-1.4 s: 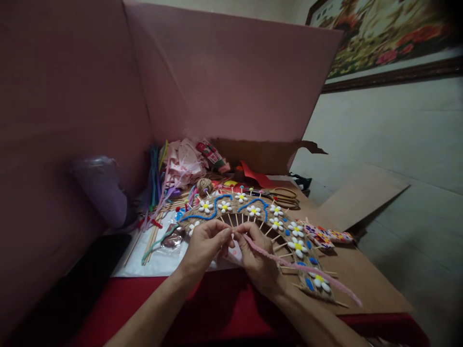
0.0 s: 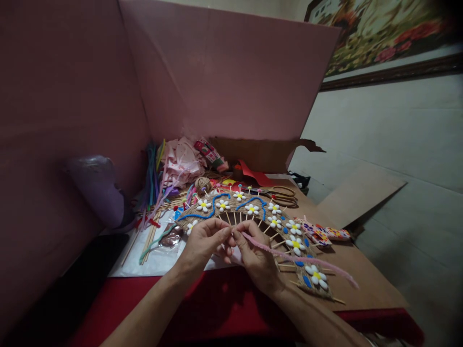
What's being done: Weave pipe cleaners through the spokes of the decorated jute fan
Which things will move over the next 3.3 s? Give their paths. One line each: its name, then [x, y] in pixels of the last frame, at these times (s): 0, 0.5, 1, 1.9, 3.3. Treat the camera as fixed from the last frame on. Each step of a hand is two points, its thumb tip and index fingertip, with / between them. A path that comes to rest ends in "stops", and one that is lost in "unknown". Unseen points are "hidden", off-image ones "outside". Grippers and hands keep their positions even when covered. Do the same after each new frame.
pink pipe cleaner: [291, 258] [291, 270] [291, 269] [290, 271] [268, 219]
left hand: [233, 227]/[232, 232] [237, 229]/[232, 234] [238, 230]/[232, 236] [237, 232]/[235, 239] [230, 237]/[236, 238]

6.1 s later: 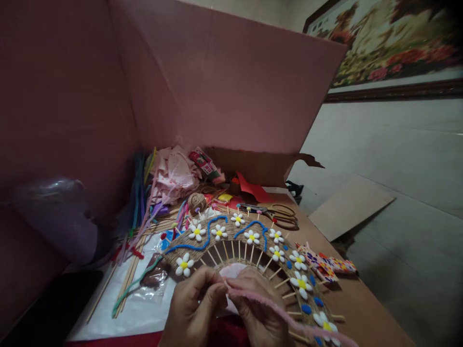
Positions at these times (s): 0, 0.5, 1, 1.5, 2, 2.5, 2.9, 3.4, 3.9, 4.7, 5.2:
pink pipe cleaner: [281, 312] [284, 288] [285, 281] [285, 277] [274, 265] [276, 266] [277, 273] [275, 272] [273, 271] [278, 278] [285, 294]
left hand: [223, 283]/[223, 302] [227, 273]/[226, 286] [230, 274]/[227, 280] [234, 279]/[228, 283] [235, 285]/[233, 294] [235, 280]/[237, 284] [239, 283]/[235, 292] [233, 276]/[228, 286] [234, 277]/[232, 283] stops
right hand: [233, 297]/[228, 285] [238, 287]/[235, 290] [238, 279]/[236, 283] [237, 279]/[234, 285] [239, 274]/[236, 278] [239, 274]/[236, 275] [239, 278]/[236, 279] [237, 282]/[235, 285] [240, 279]/[235, 280] [237, 283]/[233, 283] [236, 290]/[230, 283]

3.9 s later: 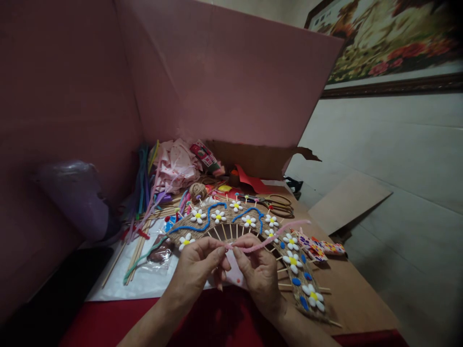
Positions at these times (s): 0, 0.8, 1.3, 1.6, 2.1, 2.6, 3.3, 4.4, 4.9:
pink pipe cleaner: [265, 243] [268, 248] [274, 261] [267, 247] [266, 244] [267, 249] [262, 237] [268, 247] [270, 251]
left hand: [230, 246]/[229, 254] [230, 248]/[228, 255] [229, 250]/[229, 255] [232, 256]/[231, 261] stops
right hand: [235, 251]/[231, 252] [233, 254]/[229, 253] [231, 259]/[226, 254] [238, 258]/[233, 262] [233, 256]/[232, 257] [232, 259]/[227, 261] [238, 250]/[234, 249] [232, 258]/[230, 259] [233, 258]/[228, 259]

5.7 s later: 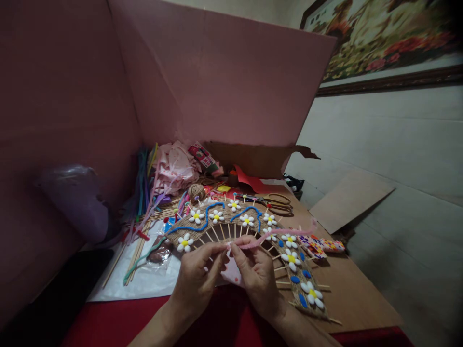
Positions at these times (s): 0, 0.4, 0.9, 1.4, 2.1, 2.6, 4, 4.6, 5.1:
pink pipe cleaner: [263, 238] [269, 255] [261, 237] [263, 242] [258, 234] [251, 237] [253, 232] [255, 233] [250, 233]
left hand: [226, 255]/[231, 250] [222, 253]/[227, 250] [229, 252]/[228, 255] [228, 249]/[226, 255] [227, 252]/[226, 253] [221, 256]/[228, 262] [226, 251]/[223, 257] [228, 250]/[225, 255] [224, 257]/[223, 269]
right hand: [234, 249]/[229, 250] [227, 258]/[221, 258] [232, 252]/[228, 254] [233, 254]/[229, 253] [231, 252]/[228, 256] [228, 255]/[224, 256] [231, 248]/[227, 254] [233, 249]/[230, 253] [227, 254]/[226, 257]

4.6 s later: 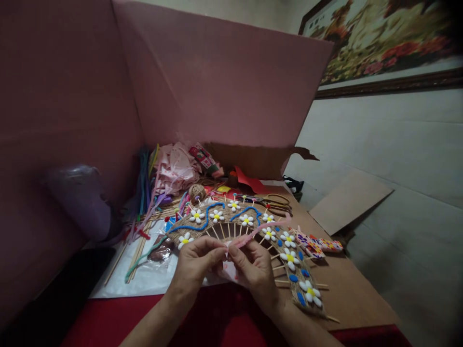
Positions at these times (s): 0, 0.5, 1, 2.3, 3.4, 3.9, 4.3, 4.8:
pink pipe cleaner: [255, 231] [250, 232] [254, 233] [255, 261] [259, 251] [255, 255] [256, 248] [257, 248]
left hand: [228, 248]/[226, 253] [224, 255]/[223, 266] [227, 246]/[224, 252] [223, 254]/[223, 265] [227, 246]/[225, 249] [225, 253]/[225, 260] [229, 247]/[226, 252] [227, 251]/[226, 256]
right hand: [233, 247]/[230, 251] [228, 251]/[226, 255] [231, 248]/[230, 250] [228, 254]/[227, 261] [233, 246]/[228, 254] stops

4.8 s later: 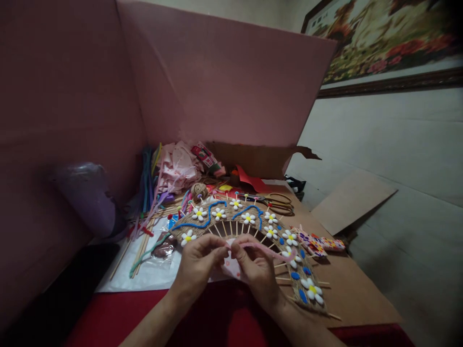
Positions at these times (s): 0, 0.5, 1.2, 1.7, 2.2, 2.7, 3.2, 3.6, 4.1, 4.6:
pink pipe cleaner: [258, 245] [255, 248] [231, 241] [228, 242] [227, 242] [225, 243] [232, 252] [228, 249] [225, 240] [224, 244]
left hand: [229, 248]/[228, 253] [228, 242]/[225, 248] [222, 243]/[223, 238] [227, 244]/[227, 246] [229, 244]/[224, 248] [226, 239]/[221, 246] [232, 250]/[226, 256] [229, 246]/[227, 250] [223, 246]/[228, 244] [221, 249]/[225, 256]
right hand: [231, 246]/[229, 253] [233, 246]/[230, 259] [233, 247]/[225, 244] [234, 248]/[227, 244] [232, 251]/[225, 246] [230, 254]/[223, 253] [234, 246]/[233, 252] [230, 253]/[229, 265] [230, 248]/[224, 248] [231, 250]/[223, 249]

